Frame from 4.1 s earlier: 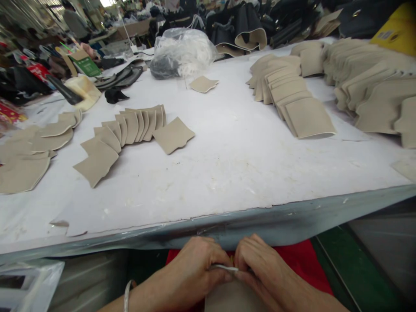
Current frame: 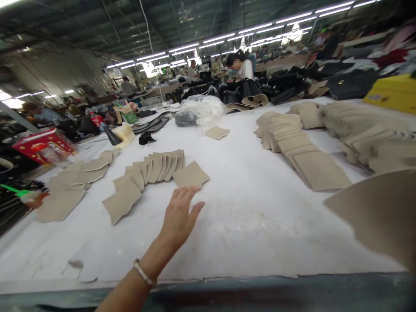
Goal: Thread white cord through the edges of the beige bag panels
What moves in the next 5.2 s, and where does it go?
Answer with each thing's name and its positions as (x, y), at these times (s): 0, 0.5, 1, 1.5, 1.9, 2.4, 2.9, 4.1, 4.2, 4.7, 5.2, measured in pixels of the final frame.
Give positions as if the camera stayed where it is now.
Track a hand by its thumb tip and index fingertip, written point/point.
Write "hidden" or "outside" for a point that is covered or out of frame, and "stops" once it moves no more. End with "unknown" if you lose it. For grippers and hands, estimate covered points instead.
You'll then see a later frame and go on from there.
beige bag panel: (191, 176) (199, 188) (265, 271) outside outside outside outside outside outside outside outside
left hand: (201, 201)/(200, 190) (189, 203)/(196, 192) (249, 282)/(252, 258) (254, 311)/outside outside outside outside outside outside outside outside

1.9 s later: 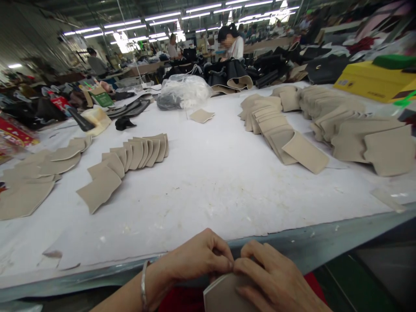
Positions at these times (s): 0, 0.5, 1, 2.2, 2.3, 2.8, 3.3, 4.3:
beige bag panel: (229, 296) (228, 308) (235, 299) (235, 304) (235, 304) (254, 310) outside outside
left hand: (229, 271)/(234, 278) (226, 286)/(230, 290) (229, 271)/(239, 280) (218, 292)/(229, 303) (226, 292)/(232, 299) (237, 287)/(233, 308) (235, 290)/(234, 311) (253, 296)/(257, 310)
right hand: (249, 282)/(238, 279) (239, 282)/(239, 289) outside (243, 280)/(250, 295) (243, 280)/(250, 294) (254, 292)/(256, 293) (256, 300)/(265, 308) (268, 289)/(277, 310)

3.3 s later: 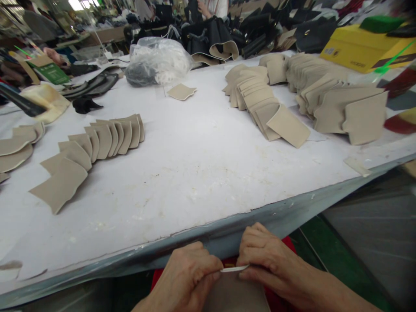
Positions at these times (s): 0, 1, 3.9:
beige bag panel: (58, 187) (58, 187) (66, 153)
left hand: (217, 269)/(216, 288) (235, 270)/(238, 282) (71, 149)/(48, 150)
right hand: (237, 275)/(246, 279) (248, 265)/(257, 279) (177, 130)/(183, 125)

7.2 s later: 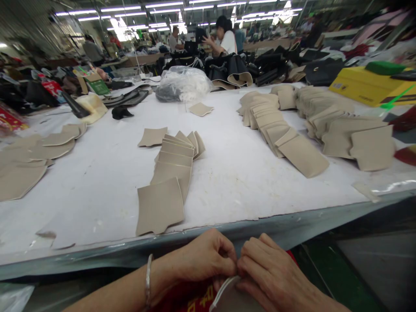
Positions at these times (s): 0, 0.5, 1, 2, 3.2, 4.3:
beige bag panel: (234, 297) (229, 300) (241, 303) (238, 309) (241, 299) (255, 299)
left hand: (232, 275)/(232, 277) (232, 280)/(224, 275) (233, 267)/(237, 275) (233, 266)/(233, 288) (240, 282)/(237, 295) (243, 282)/(244, 291)
right hand: (239, 274)/(243, 283) (240, 266)/(241, 281) (264, 302)/outside (259, 291)/outside (246, 275)/(248, 289) (253, 283)/(260, 292)

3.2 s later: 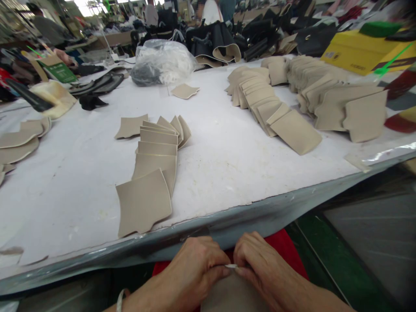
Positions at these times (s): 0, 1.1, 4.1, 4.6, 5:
beige bag panel: (233, 292) (246, 290) (269, 86) (274, 101) (279, 108)
beige bag panel: (144, 204) (144, 204) (144, 204) (142, 187) (142, 189)
left hand: (232, 271)/(229, 285) (236, 270)/(237, 279) unknown
right hand: (239, 262)/(241, 277) (245, 271)/(253, 277) (270, 104)/(269, 85) (271, 114)/(271, 102) unknown

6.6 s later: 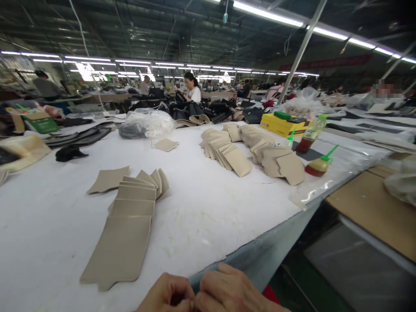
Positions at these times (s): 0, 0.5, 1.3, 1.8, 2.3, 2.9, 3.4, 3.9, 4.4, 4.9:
right hand: (195, 308)/(207, 311) (197, 282)/(203, 288) outside outside outside outside outside outside outside outside

